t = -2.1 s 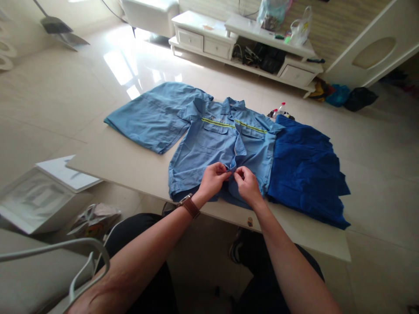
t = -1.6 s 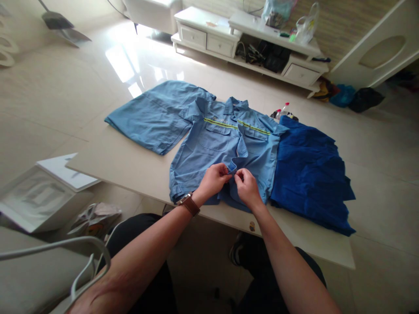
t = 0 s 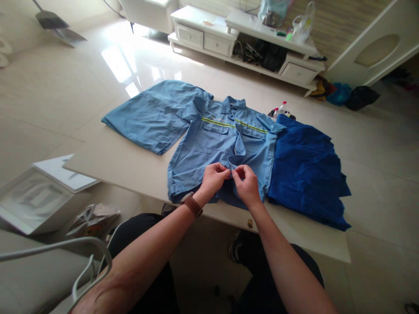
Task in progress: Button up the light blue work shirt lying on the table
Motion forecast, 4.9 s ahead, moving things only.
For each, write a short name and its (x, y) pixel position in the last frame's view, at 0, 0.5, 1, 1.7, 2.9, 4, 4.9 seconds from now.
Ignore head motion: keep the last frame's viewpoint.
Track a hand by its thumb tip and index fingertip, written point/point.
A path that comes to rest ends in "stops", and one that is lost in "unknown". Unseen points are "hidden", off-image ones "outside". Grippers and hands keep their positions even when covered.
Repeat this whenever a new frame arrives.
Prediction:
light blue work shirt with yellow stripes: (227, 147) (227, 147) (228, 149) (227, 149) (226, 158) stops
left hand: (231, 171)/(227, 173) (234, 177)/(229, 173) (232, 193)/(225, 195) (223, 193)/(231, 195) (226, 189)/(227, 189) (222, 176)/(227, 175) (225, 178)/(230, 176)
right hand: (234, 170)/(235, 173) (236, 170)/(236, 176) (237, 175)/(239, 169) (236, 179)/(234, 177) (236, 183)/(232, 180) (235, 175)/(236, 168) (235, 175)/(233, 171)

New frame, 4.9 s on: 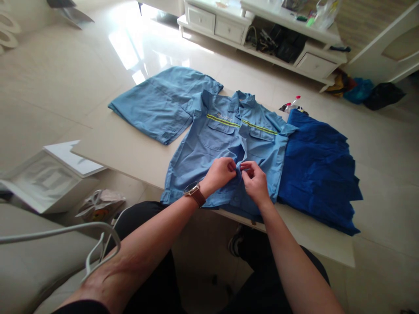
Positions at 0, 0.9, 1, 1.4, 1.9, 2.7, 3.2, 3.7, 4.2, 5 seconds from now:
light blue work shirt with yellow stripes: (232, 150) (232, 153) (231, 152) (232, 149) (232, 153) (233, 161) (231, 164) (231, 164) stops
left hand: (232, 173)/(237, 171) (237, 171)/(238, 171) (238, 170)/(238, 171) (238, 166)/(238, 166) (238, 176)/(240, 171) (235, 202)/(237, 200) (234, 184)/(237, 180) (233, 182)/(236, 182) (232, 178)/(238, 177) (235, 173)/(238, 168)
right hand: (242, 170)/(240, 166) (238, 173)/(238, 169) (238, 171)/(238, 168) (240, 167)/(241, 165) (242, 172)/(249, 168) (245, 174)/(247, 167) (243, 181)/(242, 177) (242, 179)/(241, 182) (242, 177)/(241, 179) (241, 173)/(240, 173)

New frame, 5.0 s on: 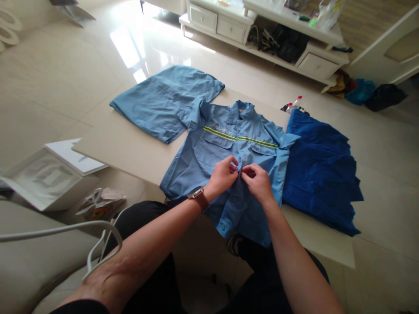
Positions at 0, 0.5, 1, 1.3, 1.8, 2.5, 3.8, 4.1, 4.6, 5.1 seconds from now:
light blue work shirt with yellow stripes: (232, 160) (232, 160) (231, 160) (230, 163) (228, 169) (231, 172) (229, 169) stops
left hand: (236, 173)/(239, 168) (235, 175)/(236, 165) (232, 177)/(238, 169) (231, 185)/(236, 181) (228, 199)/(232, 197) (232, 181)/(237, 176) (230, 172)/(236, 170) (235, 170)/(238, 171) (236, 171)/(236, 169) (236, 171)/(237, 166)

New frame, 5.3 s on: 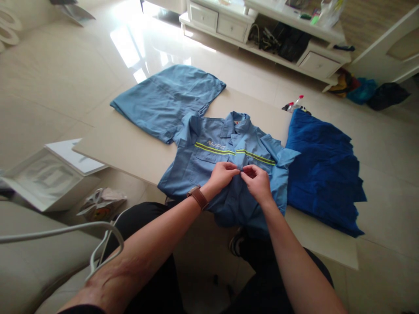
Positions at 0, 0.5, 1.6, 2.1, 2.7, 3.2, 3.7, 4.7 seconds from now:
light blue work shirt with yellow stripes: (231, 172) (231, 171) (231, 170) (231, 172) (230, 170) (230, 173) (230, 172) (228, 183)
left hand: (240, 172)/(240, 171) (241, 170)/(234, 167) (243, 164)/(230, 161) (243, 164)/(231, 161) (240, 163)/(231, 161) (243, 173)/(237, 161) (237, 180)/(234, 171) (235, 211)/(236, 207)
right hand: (240, 172)/(241, 171) (241, 171)/(239, 172) (242, 166)/(242, 168) (242, 167)/(242, 169) (239, 167)/(240, 167) (243, 167)/(244, 171) (240, 168)/(244, 172) (234, 181)/(239, 174)

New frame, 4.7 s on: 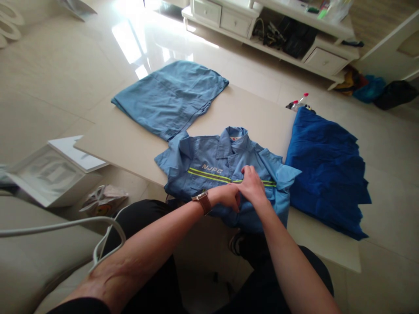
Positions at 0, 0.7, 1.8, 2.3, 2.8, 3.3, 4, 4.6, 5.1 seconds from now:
left hand: (236, 211)/(237, 207) (234, 182)/(238, 174) (234, 179)/(238, 178) (237, 177)/(238, 177) (238, 174)/(237, 177) (238, 172)/(235, 172) (235, 180)/(236, 173) (240, 185)/(238, 177) (240, 185)/(240, 178)
right hand: (235, 181)/(241, 174) (251, 177)/(251, 180) (245, 173)/(242, 176) (241, 176)/(238, 172) (240, 178)/(240, 174) (240, 172)/(241, 173) (241, 173)/(243, 174) (246, 171)/(246, 170) (233, 146)/(233, 143)

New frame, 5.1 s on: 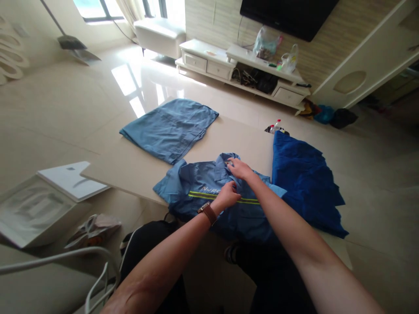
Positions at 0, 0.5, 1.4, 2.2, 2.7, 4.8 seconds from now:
light blue work shirt with yellow stripes: (223, 197) (222, 196) (221, 197) (225, 200) (225, 201) (243, 185)
left hand: (238, 198)/(238, 191) (239, 198)/(240, 189) (221, 193)/(222, 180) (183, 174)/(184, 160) (181, 180)/(181, 177) unknown
right hand: (228, 164)/(228, 162) (245, 172)/(245, 171) (245, 175)/(246, 169) (260, 178)/(261, 173) (275, 180)/(270, 181) (374, 88)/(367, 92)

